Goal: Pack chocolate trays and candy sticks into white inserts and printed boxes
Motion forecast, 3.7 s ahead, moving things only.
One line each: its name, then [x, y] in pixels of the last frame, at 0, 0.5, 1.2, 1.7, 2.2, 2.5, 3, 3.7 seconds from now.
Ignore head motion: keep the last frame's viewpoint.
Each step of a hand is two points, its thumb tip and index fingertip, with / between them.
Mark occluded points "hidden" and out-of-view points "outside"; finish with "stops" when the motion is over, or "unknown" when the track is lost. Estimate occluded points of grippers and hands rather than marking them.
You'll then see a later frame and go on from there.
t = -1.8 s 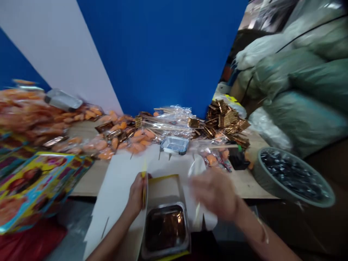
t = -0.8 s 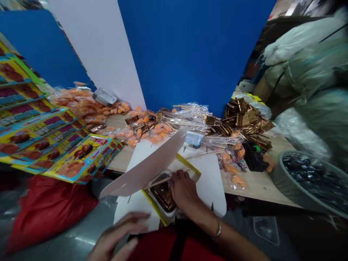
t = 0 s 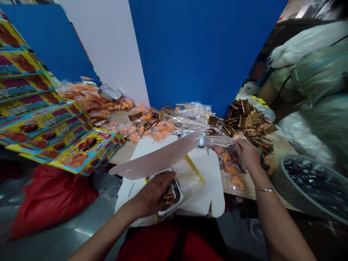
yellow and blue printed box with white interior: [175, 185] [176, 187] [176, 184] [172, 176] [169, 170] [171, 173] [173, 172] [169, 173]
foil tray with bronze pieces: [166, 194] [164, 198] [170, 193] [164, 182] stops
wooden sticks in clear wrapper: hidden hidden [166, 179] [169, 169] [180, 167] [181, 166] [180, 169] [176, 170]
wooden sticks in clear wrapper: [226, 142] hidden hidden hidden hidden hidden hidden [250, 176]
left hand: [164, 197]/[176, 175] [151, 183]/[157, 173] [158, 183]/[163, 181] [156, 178]/[159, 177] [166, 177]/[173, 173] [168, 179]/[174, 173] [170, 178]/[173, 178] [168, 178]/[169, 180]
right hand: [238, 144]/[234, 145] [162, 202]/[158, 185] [177, 178]/[170, 181] [184, 170]/[182, 170] [233, 177]/[234, 167] [242, 172]/[239, 170] [208, 173]/[204, 171] [182, 172]/[182, 176]

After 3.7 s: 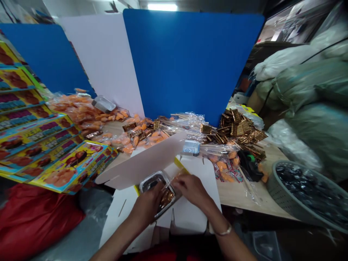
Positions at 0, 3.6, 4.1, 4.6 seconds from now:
yellow and blue printed box with white interior: [164, 186] [174, 194] stops
foil tray with bronze pieces: [159, 193] [163, 199] stops
wooden sticks in clear wrapper: [171, 182] hidden [233, 176] [180, 176]
clear bag of orange pieces: hidden [127, 123] [189, 175] [184, 177]
left hand: [162, 192]/[164, 194] [128, 119]/[128, 125] [186, 178]/[183, 177] [174, 182]/[174, 177]
right hand: [178, 184]/[178, 188] [187, 186]/[185, 191] [202, 178]/[202, 180] [189, 180]/[189, 183]

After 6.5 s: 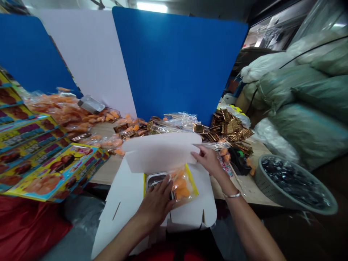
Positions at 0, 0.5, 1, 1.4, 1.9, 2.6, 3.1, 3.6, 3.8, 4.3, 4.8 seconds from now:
yellow and blue printed box with white interior: [170, 185] [169, 187] [170, 185] [170, 185] [171, 188] [169, 189] [172, 191] [174, 195] [175, 193] [179, 207] [204, 232]
foil tray with bronze pieces: [160, 188] [160, 197] [165, 188] [165, 189] [166, 191] [170, 203] hidden hidden hidden hidden hidden
wooden sticks in clear wrapper: [174, 179] hidden hidden hidden [167, 192] hidden hidden hidden hidden hidden hidden
clear bag of orange pieces: [178, 178] [179, 182] [180, 186] [179, 182] [179, 183] [183, 187] hidden hidden hidden hidden hidden
left hand: [172, 200]/[174, 184] [180, 202]/[176, 189] [174, 197]/[180, 180] [172, 194]/[178, 193] [137, 176]/[133, 173] [151, 201]/[151, 180] [166, 214]/[150, 184] [152, 220]/[157, 190] [150, 213]/[157, 187] [151, 207]/[153, 186] [180, 235]/[182, 210]
right hand: [193, 154]/[194, 151] [191, 184]/[189, 172] [179, 187]/[186, 169] [178, 188]/[185, 169] [180, 188]/[185, 168] [182, 189]/[186, 170] [186, 190]/[189, 170] [193, 204]/[189, 179] [196, 209]/[189, 179] [212, 198]/[195, 186] unknown

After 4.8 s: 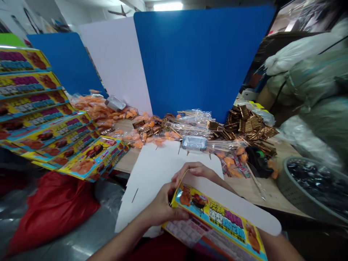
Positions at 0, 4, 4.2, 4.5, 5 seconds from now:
yellow and blue printed box with white interior: [215, 225] hidden [187, 168] stops

